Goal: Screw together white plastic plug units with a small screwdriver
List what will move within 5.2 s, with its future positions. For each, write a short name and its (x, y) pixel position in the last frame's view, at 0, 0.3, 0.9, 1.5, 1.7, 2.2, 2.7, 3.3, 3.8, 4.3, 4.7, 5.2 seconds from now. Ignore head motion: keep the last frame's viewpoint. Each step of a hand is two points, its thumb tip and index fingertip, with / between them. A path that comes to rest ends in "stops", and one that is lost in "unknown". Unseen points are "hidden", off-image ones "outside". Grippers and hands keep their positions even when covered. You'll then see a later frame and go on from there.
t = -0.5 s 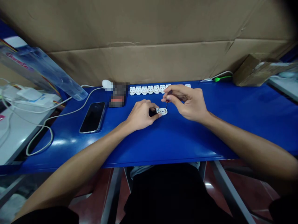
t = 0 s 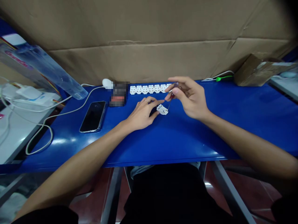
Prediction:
small purple-handled screwdriver: (171, 96) hidden hidden hidden hidden hidden (196, 91) (209, 85) (205, 87) hidden hidden hidden
white plastic plug unit: (162, 110) (161, 108) (178, 84) (175, 87) stops
white plastic plug unit: (182, 86) (182, 86) (182, 86) (182, 86) (182, 88) (182, 88) (175, 105) (176, 106) (170, 108) stops
left hand: (159, 112)/(164, 102) (154, 109)/(157, 95) (153, 108)/(154, 97) (154, 108)/(154, 103) (154, 108)/(154, 103) (154, 109)/(154, 103) (154, 109)/(154, 103) (167, 121)/(178, 110) (164, 119)/(170, 114) stops
right hand: (173, 91)/(167, 81) (166, 104)/(161, 96) (176, 91)/(174, 83) (176, 90)/(172, 84) (181, 89)/(177, 83) (181, 92)/(179, 86) (174, 110)/(171, 102) (186, 95)/(180, 96) (185, 97)/(179, 100) (188, 100)/(181, 102) stops

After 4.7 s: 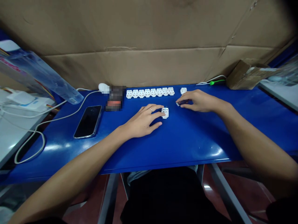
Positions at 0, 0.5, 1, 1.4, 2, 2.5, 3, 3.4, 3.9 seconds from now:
small purple-handled screwdriver: hidden hidden hidden hidden hidden hidden (176, 120) (176, 121) (175, 107)
white plastic plug unit: (165, 113) (165, 113) (165, 113) (165, 113) (162, 112) (162, 112) (159, 115) stops
small metal contact piece: (177, 104) (178, 104) (178, 104) (177, 105) (169, 118) (170, 122) (172, 125) (172, 126) (167, 113)
left hand: (161, 123)/(166, 117) (161, 123)/(167, 117) (161, 123)/(166, 117) (160, 121)/(166, 117) (157, 116)/(164, 114) (158, 117)/(164, 111) (157, 119)/(161, 114) stops
right hand: (183, 104)/(177, 104) (184, 103)/(177, 104) (180, 102)/(176, 104) (180, 103)/(176, 106) (171, 116)/(169, 119) (172, 121)/(170, 124) (175, 122)/(172, 127) (176, 126)/(175, 127) (169, 113)/(166, 116)

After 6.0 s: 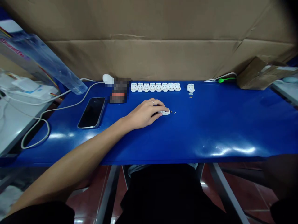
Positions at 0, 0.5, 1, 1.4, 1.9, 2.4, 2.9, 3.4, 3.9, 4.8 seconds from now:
small purple-handled screwdriver: hidden hidden (211, 76) (195, 89) (184, 96) (185, 97) (183, 97) (178, 85) (177, 92) (179, 90)
left hand: (162, 113)/(170, 112) (162, 114)/(170, 110) (162, 114)/(170, 110) (162, 114)/(168, 110) (161, 113)/(167, 110) (164, 112)/(166, 106) (165, 109)/(165, 110) (164, 112)/(166, 111) (163, 113)/(169, 114) (164, 109)/(166, 107)

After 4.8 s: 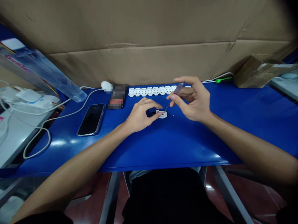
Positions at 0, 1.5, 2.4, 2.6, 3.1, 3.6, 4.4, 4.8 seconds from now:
small purple-handled screwdriver: (175, 94) (171, 98) (171, 97) (171, 97) stops
left hand: (162, 113)/(164, 111) (163, 118)/(165, 117) stops
right hand: (170, 99)/(172, 82) (168, 105)/(167, 86) (167, 104)/(167, 87) (167, 104)/(167, 86) (168, 103)/(166, 87) stops

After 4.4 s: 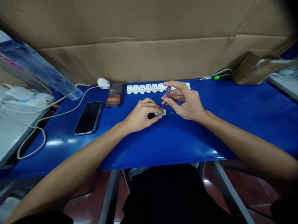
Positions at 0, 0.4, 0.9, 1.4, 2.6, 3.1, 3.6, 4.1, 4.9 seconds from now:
small purple-handled screwdriver: (167, 95) (167, 94) (168, 94) (168, 94) (167, 94) (167, 93) (165, 94) (174, 96) (174, 92)
right hand: (165, 101)/(163, 84) (167, 100)/(163, 84) (163, 100)/(163, 83) (166, 98)/(161, 82) (167, 97)/(161, 82) (167, 97)/(160, 82) (164, 98)/(160, 84) (172, 97)/(171, 85) (174, 97)/(174, 80)

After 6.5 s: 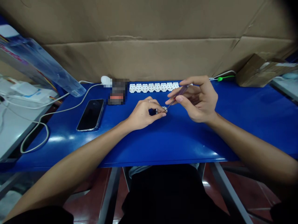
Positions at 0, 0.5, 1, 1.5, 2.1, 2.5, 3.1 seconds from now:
small purple-handled screwdriver: (178, 95) (176, 96) (174, 94) (173, 94) (171, 95) (171, 95) (169, 97)
right hand: (176, 100)/(179, 85) (172, 105)/(175, 85) (172, 100)/(172, 84) (170, 101)/(170, 84) (169, 102)/(167, 84) (169, 101)/(165, 85) (168, 102)/(163, 88)

